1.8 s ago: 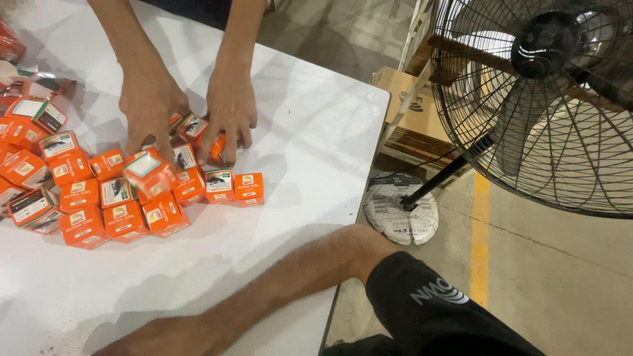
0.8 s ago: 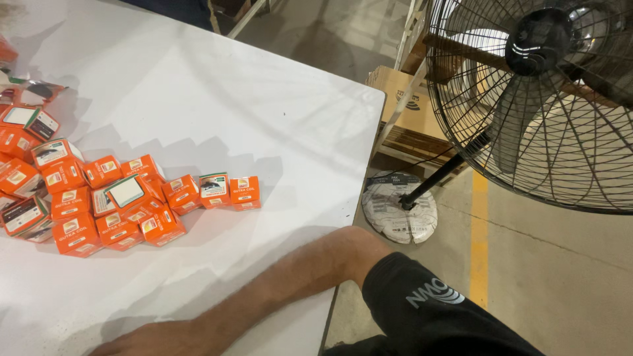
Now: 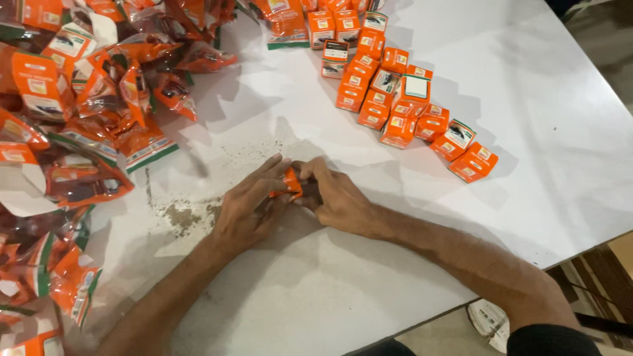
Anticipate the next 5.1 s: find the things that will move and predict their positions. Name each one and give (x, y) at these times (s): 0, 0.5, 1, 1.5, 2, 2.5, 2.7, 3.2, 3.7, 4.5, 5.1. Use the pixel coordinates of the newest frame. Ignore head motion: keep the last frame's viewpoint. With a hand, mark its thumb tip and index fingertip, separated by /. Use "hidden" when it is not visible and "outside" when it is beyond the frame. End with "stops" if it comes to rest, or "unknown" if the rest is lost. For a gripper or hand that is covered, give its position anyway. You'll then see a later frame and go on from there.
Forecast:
small orange carton: (290, 182) (278, 188) (333, 104) stops
small orange carton: hidden hidden hidden (298, 170) (284, 188) (308, 188) (308, 188) (295, 182) (285, 185) (294, 189) (288, 190)
orange and clear plastic pouch: hidden hidden hidden hidden (157, 134) (294, 215) (288, 188) (293, 185) (286, 186) hidden hidden
left hand: (284, 196)/(285, 184) (279, 201)/(284, 183) (53, 145)/outside (265, 197)/(264, 172) (154, 154)/(154, 120) (281, 220)/(278, 223) (282, 207)/(289, 183) (293, 188)/(282, 173) (284, 182)/(279, 181) (287, 209)/(290, 188) (271, 217)/(282, 194)
right hand: (299, 200)/(304, 175) (297, 196)/(285, 152) (301, 173)/(296, 137) (294, 197)/(291, 154) (291, 212)/(287, 170) (300, 204)/(294, 178) (301, 207)/(296, 175) (300, 206)/(296, 164) (303, 206)/(295, 172) (306, 205)/(308, 178) (302, 200)/(295, 163)

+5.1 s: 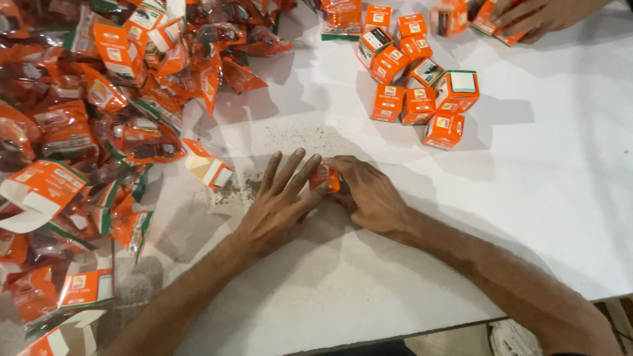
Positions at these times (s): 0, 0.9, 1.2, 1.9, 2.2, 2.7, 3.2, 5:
small orange carton: (325, 179) (464, 45) stops
small orange carton: (209, 166) (319, 178) (325, 181) (328, 182) (321, 183) (312, 179) (318, 183) (441, 71)
orange and clear plastic pouch: hidden hidden (258, 139) (322, 194) (318, 184) (308, 181) hidden hidden
left hand: (305, 203)/(319, 182) (228, 93)/(217, 55) (257, 154)/(257, 128) (317, 201)/(322, 175) (314, 184)/(313, 165) (306, 184)/(312, 173) (307, 184)/(316, 162) (233, 2)/outside
right hand: (336, 192)/(335, 154) (319, 199)/(322, 158) (321, 207)/(319, 170) (328, 204)/(324, 173) (325, 205)/(321, 168) (338, 200)/(321, 174) (338, 201)/(332, 175) (358, 139)/(360, 103)

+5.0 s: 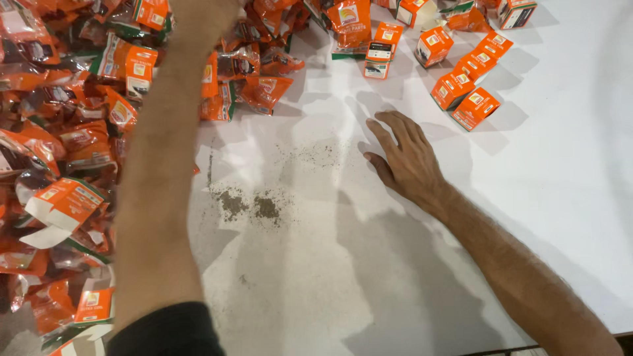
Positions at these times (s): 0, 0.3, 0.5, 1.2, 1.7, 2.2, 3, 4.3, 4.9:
small orange carton: hidden hidden hidden hidden outside (359, 171) (357, 208) (339, 198) (346, 203)
orange and clear plastic pouch: hidden hidden hidden hidden hidden (329, 113) (348, 216) (336, 198) hidden
left hand: (248, 24)/outside (252, 5)/outside (293, 28)/outside unknown
right hand: (368, 156)/(370, 122) (367, 157)/(370, 120) (365, 157)/(369, 121) (368, 163)/(373, 122) (367, 157)/(376, 113) (355, 194)/(372, 153) (353, 221)/(344, 191) (358, 221)/(345, 184) (358, 216)/(363, 189)

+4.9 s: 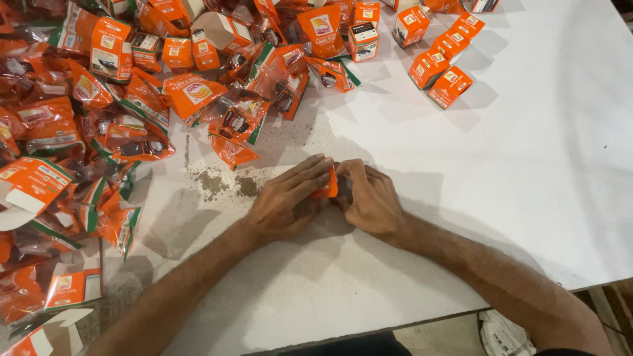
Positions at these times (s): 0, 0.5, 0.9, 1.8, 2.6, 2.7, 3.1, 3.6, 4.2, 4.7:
small orange carton: (327, 183) (330, 183) (387, 86) (396, 66) stops
small orange carton: (223, 33) (223, 33) (223, 33) (317, 186) (336, 189) (336, 189) (317, 188) (313, 184) (318, 186) (325, 190)
orange and clear plastic pouch: (232, 151) (232, 151) (232, 151) (239, 149) (320, 196) (322, 189) (313, 185) (313, 184) hidden hidden
left hand: (321, 198)/(328, 173) (318, 200)/(318, 192) (211, 49)/(207, 13) (235, 166)/(235, 139) (314, 207)/(315, 187) (306, 197)/(317, 182) (304, 189)/(285, 161) (305, 190)/(307, 175) (307, 202)/(319, 179) (314, 212)/(318, 196)
right hand: (339, 196)/(343, 168) (333, 200)/(333, 160) (337, 169)/(351, 123) (317, 209)/(314, 173) (327, 211)/(325, 174) (326, 211)/(326, 173) (326, 211)/(323, 168) (341, 213)/(318, 178) (332, 208)/(332, 179) (331, 210)/(331, 172)

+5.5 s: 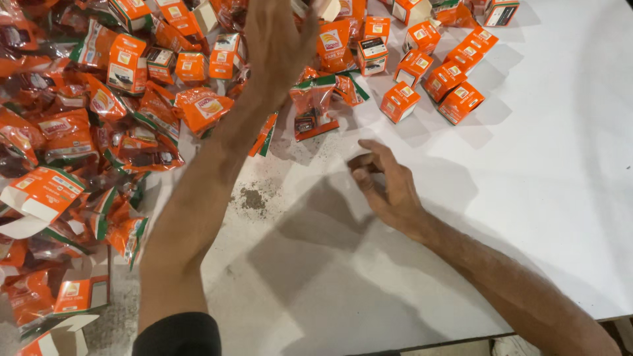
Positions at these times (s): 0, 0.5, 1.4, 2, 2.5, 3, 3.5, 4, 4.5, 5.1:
small orange carton: (318, 9) (331, 184) (328, 193) (317, 191) (316, 191) (322, 196) (322, 191) (436, 94) stops
small orange carton: hidden hidden hidden hidden hidden hidden hidden (323, 3) (338, 74) (354, 150)
orange and clear plastic pouch: (315, 107) (315, 107) (315, 107) (315, 107) (315, 107) (315, 107) (315, 107) (315, 107) (315, 107) (309, 133)
left hand: (314, 10)/outside (241, 152)/(264, 115) (309, 212)/(323, 194) (320, 182)/(322, 176) (312, 185)/(309, 187) (316, 216)/(321, 193) (315, 218)/(321, 197) (318, 48)/(317, 23) unknown
right hand: (356, 175)/(362, 143) (328, 203)/(336, 165) (334, 217)/(330, 182) (331, 215)/(335, 177) (341, 214)/(323, 181) (341, 210)/(344, 183) (334, 207)/(331, 162) (395, 126)/(406, 85) (364, 144)/(404, 94) (351, 172)/(364, 141)

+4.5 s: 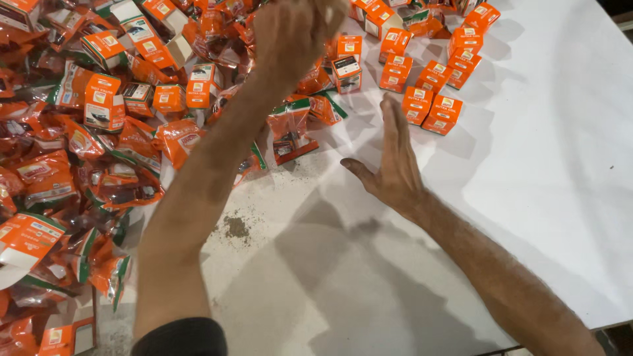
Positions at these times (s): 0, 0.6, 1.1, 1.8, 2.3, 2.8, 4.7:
small orange carton: (313, 95) (336, 169) (343, 200) (325, 207) (305, 205) (307, 205) (425, 108)
orange and clear plastic pouch: (292, 132) (292, 152) (321, 203) (312, 206) hidden hidden hidden
right hand: (346, 161)/(380, 110) (336, 190)/(347, 158) (339, 217)/(330, 187) (326, 226)/(325, 195) (325, 223)/(316, 190) (323, 222)/(316, 202) (364, 147)/(393, 98)

